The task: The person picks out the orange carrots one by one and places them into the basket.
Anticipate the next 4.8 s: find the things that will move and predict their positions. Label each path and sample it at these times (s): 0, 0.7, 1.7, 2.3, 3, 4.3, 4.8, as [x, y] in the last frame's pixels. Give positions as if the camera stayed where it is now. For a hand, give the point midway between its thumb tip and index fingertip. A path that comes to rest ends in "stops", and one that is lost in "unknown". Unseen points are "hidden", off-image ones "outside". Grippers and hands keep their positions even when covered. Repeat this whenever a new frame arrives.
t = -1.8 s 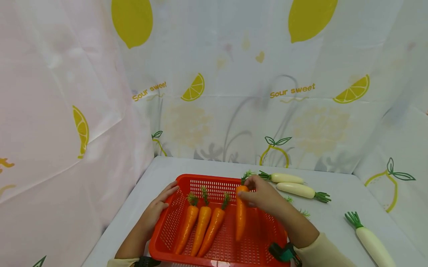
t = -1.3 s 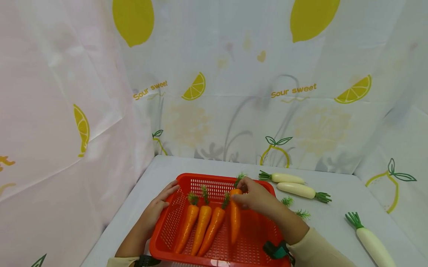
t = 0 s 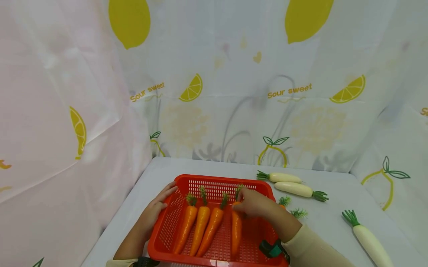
orange carrot with green top: [236, 226] [227, 230] stops
right hand: [233, 208] [232, 210] [231, 207] [238, 203] [251, 204] [280, 206] [287, 209]

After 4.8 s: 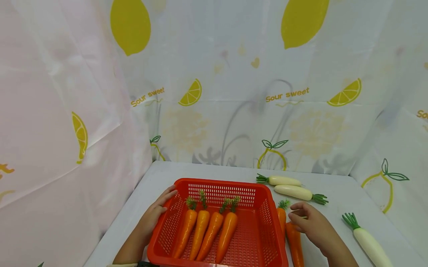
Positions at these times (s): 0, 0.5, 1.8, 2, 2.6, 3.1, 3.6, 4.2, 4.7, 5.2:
orange carrot with green top: [295, 243] [295, 243] [297, 243] [298, 244] [298, 243] [298, 242] [298, 239] [297, 237] [296, 234] [296, 232]
right hand: [286, 212] [288, 214] [290, 224] [289, 224] [289, 225] [290, 223] [294, 221] [295, 217] [297, 215] [298, 213]

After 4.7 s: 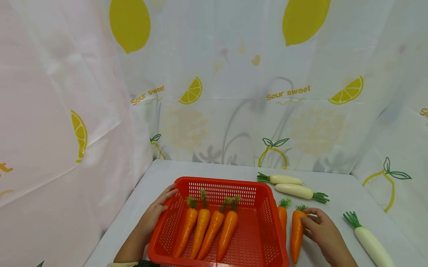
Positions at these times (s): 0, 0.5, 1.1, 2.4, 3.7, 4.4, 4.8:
orange carrot with green top: [297, 233] [297, 231] [295, 225] [273, 217] [256, 210] [244, 214] [233, 219]
right hand: [298, 213] [298, 212] [299, 205] [273, 195] [255, 188] [241, 194] [240, 198]

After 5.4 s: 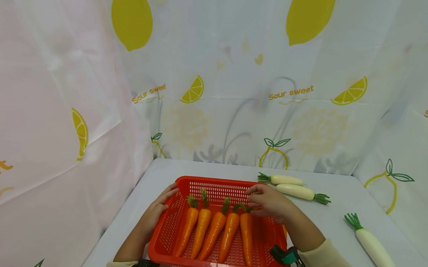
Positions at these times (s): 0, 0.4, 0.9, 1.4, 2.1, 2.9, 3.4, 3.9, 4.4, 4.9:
right hand: [243, 196] [245, 197] [249, 199] [255, 205] [268, 207] [278, 210] [280, 213] [278, 217] stops

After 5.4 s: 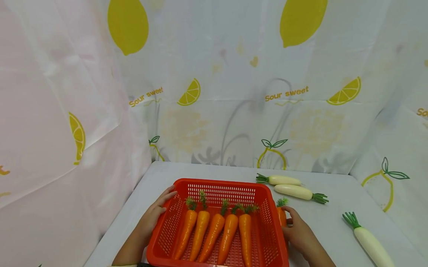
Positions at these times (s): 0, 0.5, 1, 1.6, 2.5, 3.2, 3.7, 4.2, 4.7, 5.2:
orange carrot with green top: [283, 223] [283, 225] [286, 227] [286, 224] [285, 218] [287, 212] [279, 210] [270, 211] [264, 214] hidden
right hand: [274, 218] [276, 217] [282, 218] [284, 215] [284, 208] [285, 201] [279, 195] [267, 198] [260, 201] unknown

